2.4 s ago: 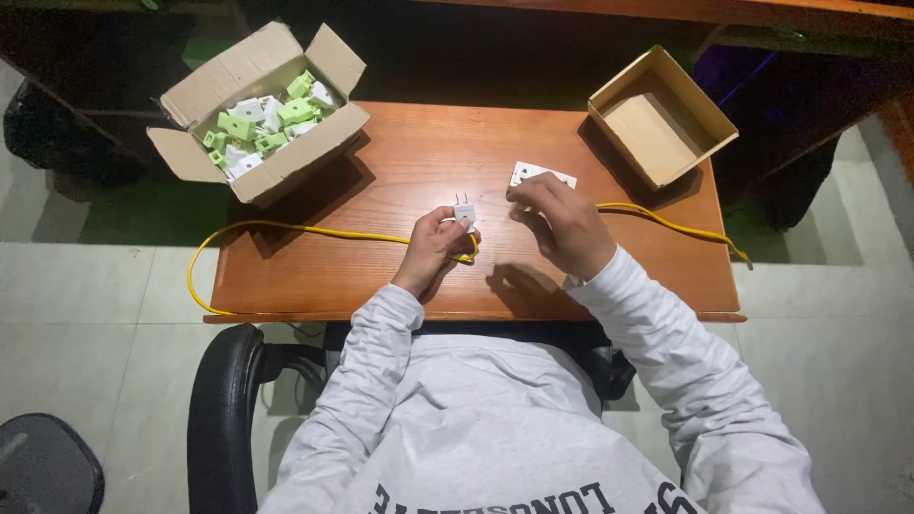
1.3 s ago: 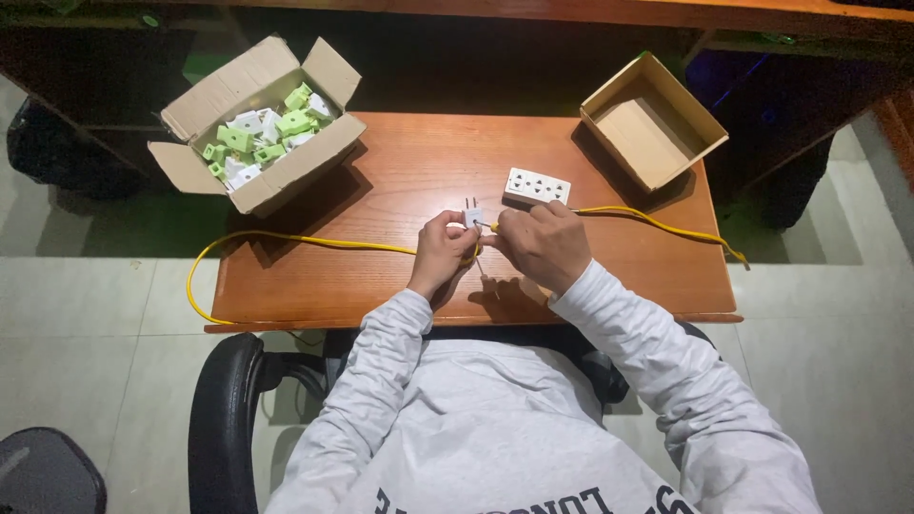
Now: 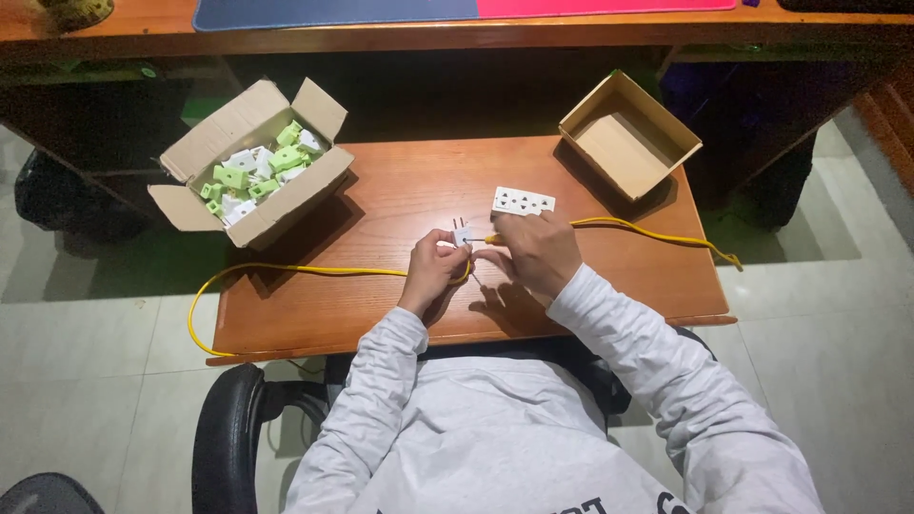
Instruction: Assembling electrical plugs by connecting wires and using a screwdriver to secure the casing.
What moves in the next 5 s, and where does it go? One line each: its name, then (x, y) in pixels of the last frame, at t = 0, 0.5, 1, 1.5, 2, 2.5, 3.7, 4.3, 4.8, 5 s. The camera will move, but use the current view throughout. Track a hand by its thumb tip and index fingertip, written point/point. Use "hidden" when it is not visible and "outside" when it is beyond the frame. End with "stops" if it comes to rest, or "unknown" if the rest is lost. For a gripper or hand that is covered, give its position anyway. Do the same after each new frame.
white plug with yellow cord: (461, 236) (461, 235) (461, 235) (464, 237) (466, 237) (466, 238) (468, 240) (424, 224) (432, 217) (441, 229)
white power strip: (523, 203) (523, 203) (523, 203) (523, 203) (523, 203) (523, 203) (523, 203) (523, 205) (497, 222) (469, 237)
yellow-handled screwdriver: (490, 238) (488, 243) (490, 239) (486, 243) (486, 243) (491, 239) (499, 241) (557, 199) (528, 218) (502, 236)
left hand: (474, 247)/(463, 242) (473, 245)/(461, 241) (473, 246)/(464, 241) (475, 249)/(467, 242) (474, 253)/(467, 246) (472, 254)/(466, 246) (473, 256)/(469, 245) (428, 245)/(421, 217) (431, 233)/(427, 209) (434, 238)/(437, 221)
right hand: (481, 249)/(501, 234) (487, 249)/(499, 242) (489, 246)/(504, 237) (484, 249)/(495, 242) (484, 245)/(498, 247) (491, 243)/(504, 239) (488, 242)/(514, 240) (567, 199)/(546, 191) (517, 240)/(516, 204) (490, 257)/(488, 219)

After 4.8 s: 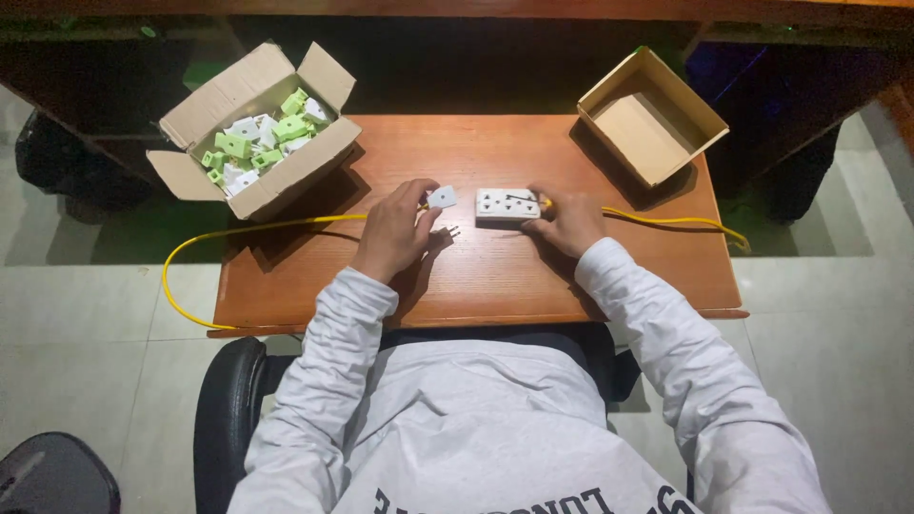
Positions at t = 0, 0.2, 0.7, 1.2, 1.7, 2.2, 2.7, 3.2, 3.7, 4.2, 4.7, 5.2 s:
white plug with yellow cord: (441, 197) (450, 209) (448, 213) hidden hidden hidden (452, 221) stops
white power strip: (507, 204) (478, 219) stops
yellow-handled screwdriver: (540, 201) (512, 219) (513, 222) (525, 203) (499, 163) (513, 171) stops
left hand: (439, 213)/(436, 188) (442, 219)/(445, 201) (443, 219)/(439, 209) (452, 219)/(453, 211) (449, 218)/(452, 210) (461, 223)/(465, 186) (447, 247)/(430, 215) (451, 244)/(448, 210) (453, 245)/(448, 211) (454, 244)/(446, 213) (454, 246)/(446, 213) (454, 245)/(442, 224)
right hand: (527, 224)/(528, 186) (499, 240)/(498, 201) (492, 242)/(494, 200) (493, 230)/(502, 179) (508, 176)/(511, 175) (494, 242)/(491, 197) (492, 242)/(492, 198) stops

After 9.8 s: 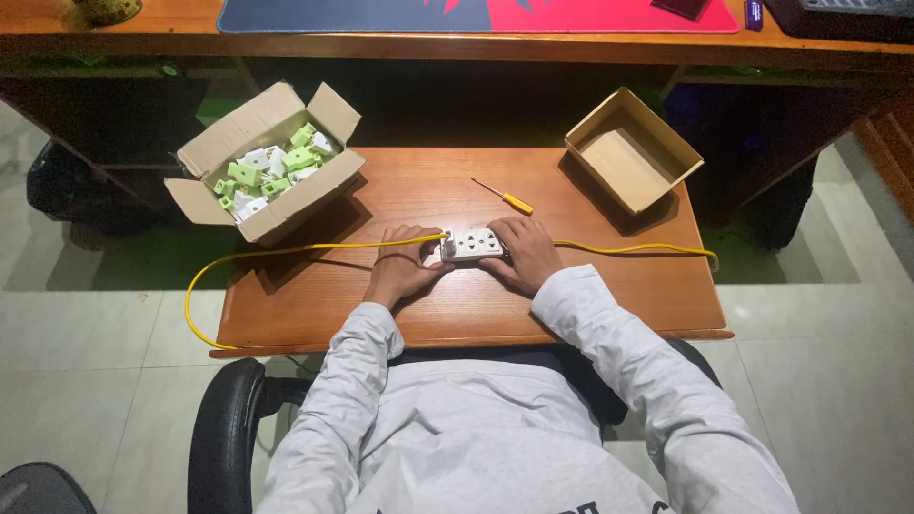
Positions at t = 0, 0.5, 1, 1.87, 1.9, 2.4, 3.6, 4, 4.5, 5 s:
white plug with yellow cord: (448, 244) (448, 244) (445, 243) (447, 236) (447, 234) (471, 230) (472, 245) stops
left hand: (448, 268)/(441, 241) (454, 264)/(441, 220) (454, 249)/(449, 226) (454, 240)/(450, 224) (452, 238)/(448, 222) (474, 235)/(474, 219) (461, 267)/(458, 228) stops

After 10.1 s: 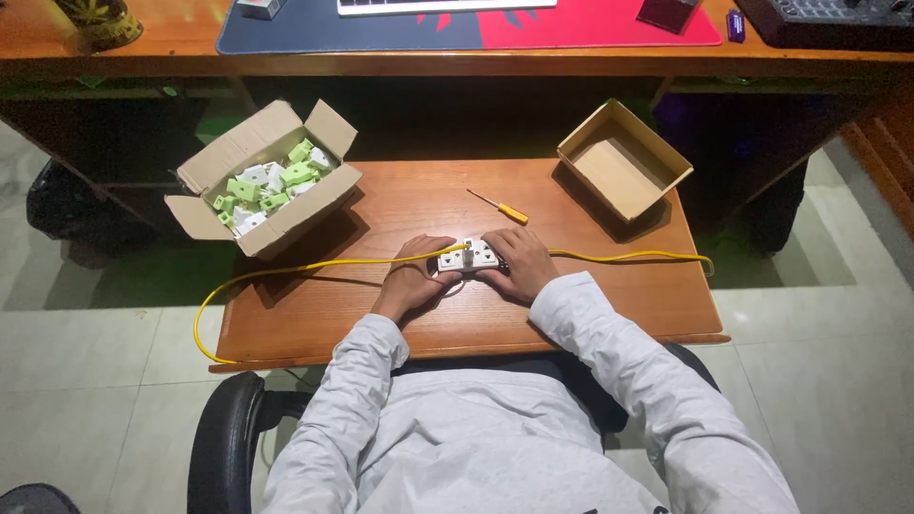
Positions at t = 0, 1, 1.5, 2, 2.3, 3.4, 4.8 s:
white plug with yellow cord: (467, 254) (467, 254) (465, 253) (465, 253) (466, 254) (470, 248) (465, 236)
white power strip: (467, 256) (467, 256) (473, 255) (474, 254) (474, 255) (480, 255) (501, 239)
left hand: (458, 279)/(453, 242) (458, 277)/(452, 239) (463, 261)/(459, 237) (466, 261)/(467, 239) (465, 261)/(467, 239) (477, 249)/(475, 234) (451, 248)/(453, 225)
right hand: (476, 273)/(480, 238) (476, 273)/(479, 239) (475, 273)/(479, 239) (475, 274)/(479, 239) (476, 273)/(479, 239) (475, 272)/(479, 239) (477, 257)/(478, 205)

